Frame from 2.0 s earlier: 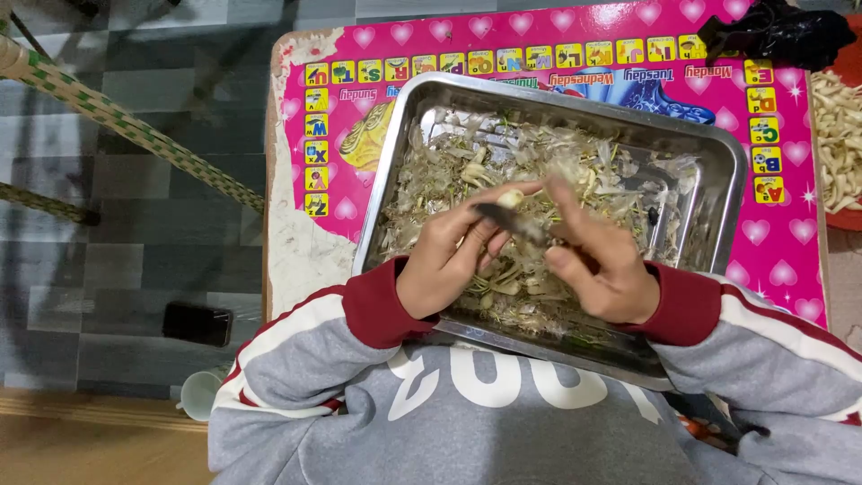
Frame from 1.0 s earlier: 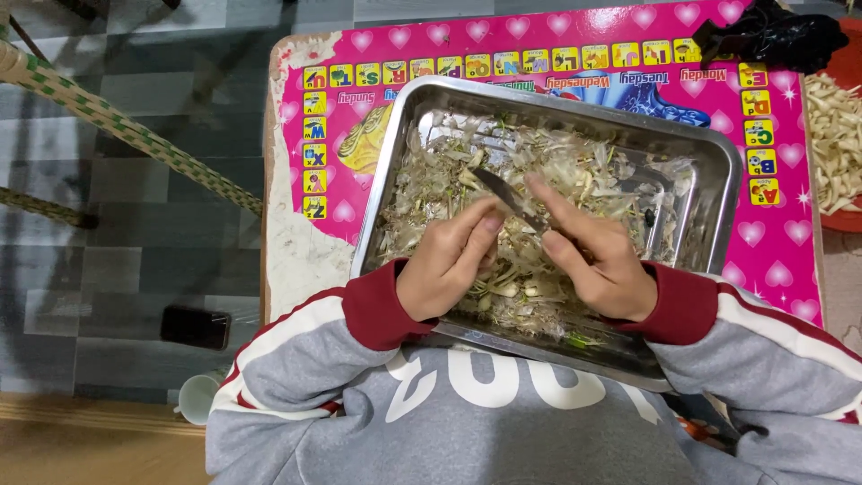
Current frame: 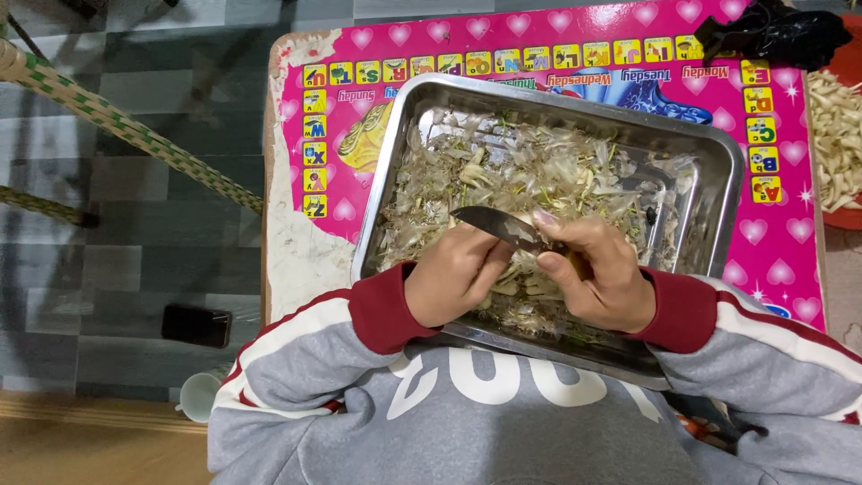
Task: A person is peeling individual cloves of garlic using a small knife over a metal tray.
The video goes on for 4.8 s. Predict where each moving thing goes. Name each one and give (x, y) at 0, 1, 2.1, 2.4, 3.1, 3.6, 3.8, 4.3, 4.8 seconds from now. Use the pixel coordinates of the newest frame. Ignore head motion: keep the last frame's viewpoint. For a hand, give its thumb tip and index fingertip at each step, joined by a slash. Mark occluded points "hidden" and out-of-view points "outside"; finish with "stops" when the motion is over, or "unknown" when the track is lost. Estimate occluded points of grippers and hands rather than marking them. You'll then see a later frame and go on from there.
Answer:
small knife with yellow handle: (523, 236) (523, 239) (524, 252) (529, 257) (535, 230) (522, 245) (522, 248) (522, 246) (565, 224)
pale garlic clove with stem: (511, 204) (514, 215) (510, 228) (522, 237) (500, 217) (518, 225) (523, 230) (516, 222) (509, 213)
left hand: (499, 247)/(520, 236) (494, 231)/(523, 204) (500, 233)/(515, 223) (508, 240)/(527, 238) (495, 225)/(522, 218) (505, 230)/(532, 225) (507, 236)/(530, 225) (511, 238)/(533, 243) (496, 222)/(528, 209)
right hand: (544, 251)/(541, 221) (545, 260)/(529, 209) (546, 270)/(522, 220) (551, 276)/(543, 250) (557, 254)/(549, 192) (546, 268)/(542, 227) (543, 267)/(542, 232) (543, 261)/(543, 232) (572, 230)/(558, 171)

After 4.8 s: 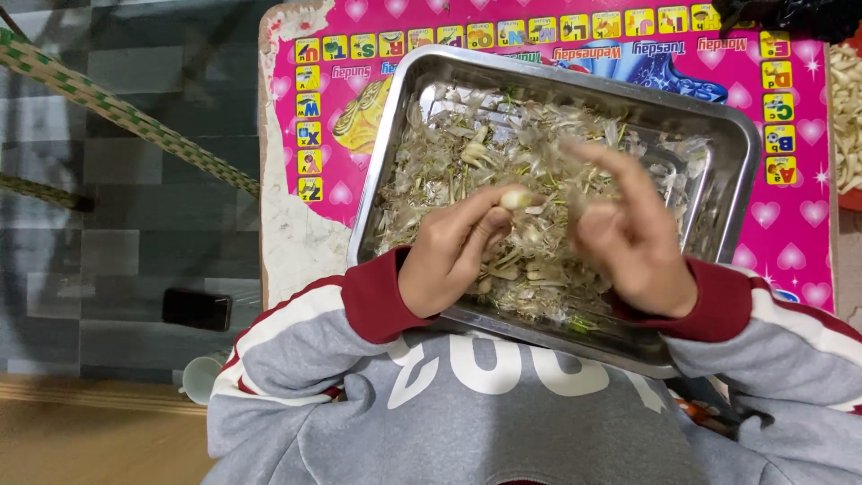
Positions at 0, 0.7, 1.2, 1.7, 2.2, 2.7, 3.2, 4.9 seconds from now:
small knife with yellow handle: (574, 209) (525, 222) (528, 211) (565, 182) (565, 173) (559, 171) (644, 195) (777, 111)
pale garlic clove with stem: (515, 198) (520, 199) (515, 194) (509, 188) (507, 181) (494, 166) (243, 55) (665, 144)
left hand: (501, 208)/(535, 194) (497, 225)/(523, 198) (502, 215)/(528, 210) (498, 189)/(543, 193) (499, 190)/(534, 183) (490, 175)/(524, 169) (270, 82)/(246, 65) (531, 205)/(536, 181)
right hand: (582, 216)/(568, 152) (546, 248)/(547, 202) (546, 232)/(539, 206) (582, 201)/(555, 158) (584, 191)/(548, 154) (581, 199)/(559, 150) (649, 187)/(616, 167) (722, 131)/(719, 147)

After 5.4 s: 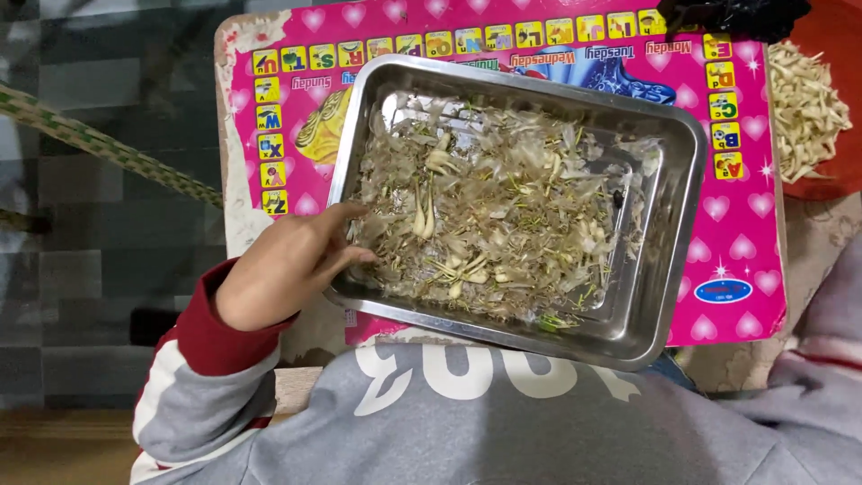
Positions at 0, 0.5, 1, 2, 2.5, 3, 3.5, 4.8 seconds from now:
small knife with yellow handle: (629, 124) (575, 134) (531, 141) (530, 172) (502, 223) (499, 236) (507, 225) (566, 134)
left hand: (368, 255)/(368, 216) (376, 177)/(375, 147) (429, 155)/(439, 149) (477, 223)/(473, 163) (464, 210)/(454, 170) (471, 229)/(454, 194) (478, 224)/(468, 190) (471, 229)/(488, 172)

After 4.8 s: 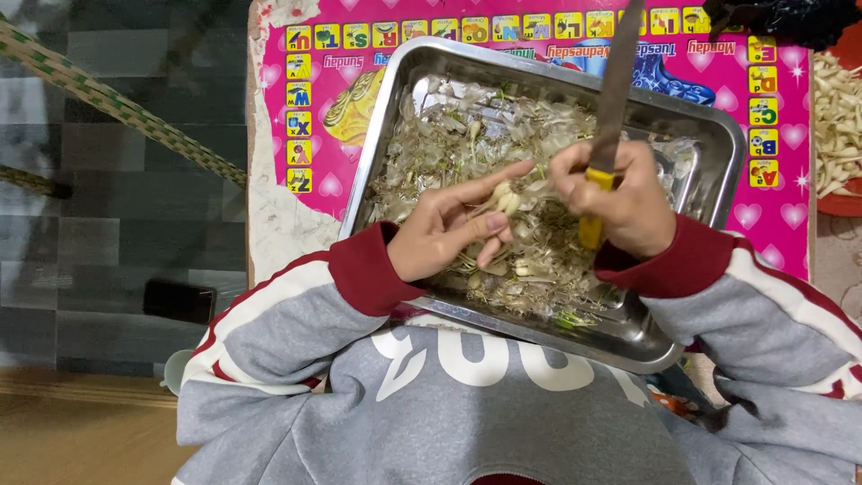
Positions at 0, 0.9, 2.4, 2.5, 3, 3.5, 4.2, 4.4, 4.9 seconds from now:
small knife with yellow handle: (609, 128) (605, 148) (561, 184) (559, 182) (499, 218) (513, 189) (518, 170) (512, 176) (502, 204)
garlic clove with papery skin: (505, 199) (500, 209) (493, 189) (484, 193) (468, 177) (451, 160) (426, 148) (443, 148) (487, 180)
left hand: (503, 219)/(524, 162) (503, 218)/(529, 229) (504, 206)/(515, 177) (501, 205)/(507, 166) (478, 198)/(490, 165) (460, 183)/(448, 135) (447, 189)/(423, 113) (467, 197)/(443, 125) (494, 204)/(492, 159)
right hand: (549, 189)/(546, 179) (545, 179)/(545, 178) (511, 191)/(512, 176) (517, 189)/(518, 154) (518, 231)/(499, 173) (542, 202)/(528, 141) (540, 189)/(525, 134) (537, 194)/(522, 142) (527, 212)/(497, 165)

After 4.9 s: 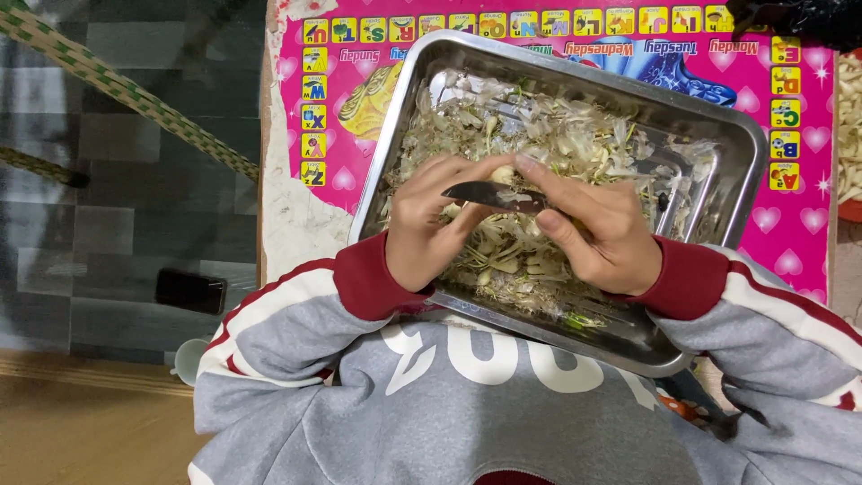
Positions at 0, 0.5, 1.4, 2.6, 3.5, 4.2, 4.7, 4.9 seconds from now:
small knife with yellow handle: (517, 199) (511, 211) (523, 177) (517, 189) (517, 184) (522, 187) (534, 175) (542, 170)
garlic clove with papery skin: (502, 175) (515, 193) (512, 188) hidden (499, 183) (514, 194) (513, 187) (503, 174)
left hand: (508, 199)/(508, 154) (515, 208)/(518, 175) (513, 204)/(514, 194) (515, 205)/(517, 197) (493, 188)/(517, 176) (501, 196)/(529, 187) (496, 186)/(532, 194) (491, 177)/(524, 182)
right hand: (542, 208)/(513, 160) (535, 221)/(526, 185) (546, 191)/(526, 175) (539, 201)/(530, 175) (552, 199)/(522, 161) (552, 197)/(530, 187) (563, 193)/(543, 188) (563, 190)/(548, 182)

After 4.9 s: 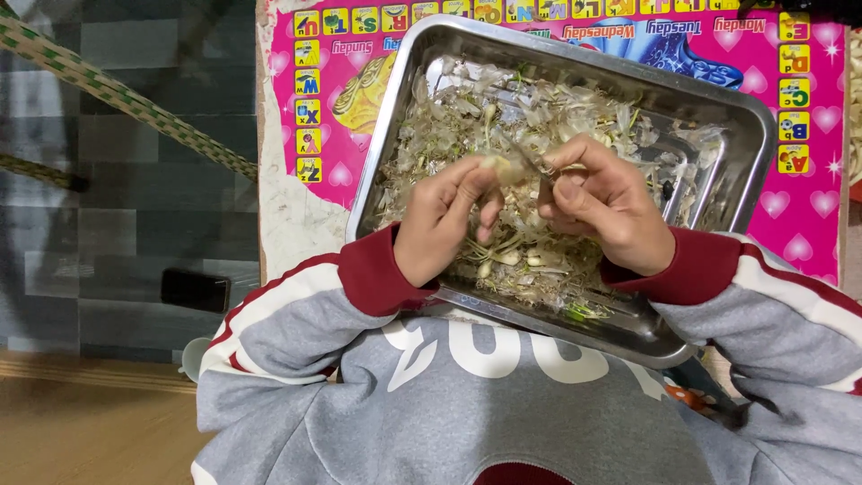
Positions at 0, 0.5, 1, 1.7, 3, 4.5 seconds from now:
small knife with yellow handle: (536, 162) (534, 155) (515, 167) (554, 162) (512, 217) (511, 193)
garlic clove with papery skin: (496, 167) (495, 156) (493, 155) (489, 153) (510, 198) hidden
left hand: (484, 171)/(518, 175) (490, 163)/(517, 149) (499, 181)/(522, 166) (483, 160)/(487, 129) (503, 213)/(508, 195) (494, 195)/(506, 193)
right hand: (558, 182)/(542, 174) (557, 180)/(532, 135) (536, 189)/(520, 149) (573, 170)/(523, 148) (526, 227)/(522, 182) (531, 209)/(515, 168)

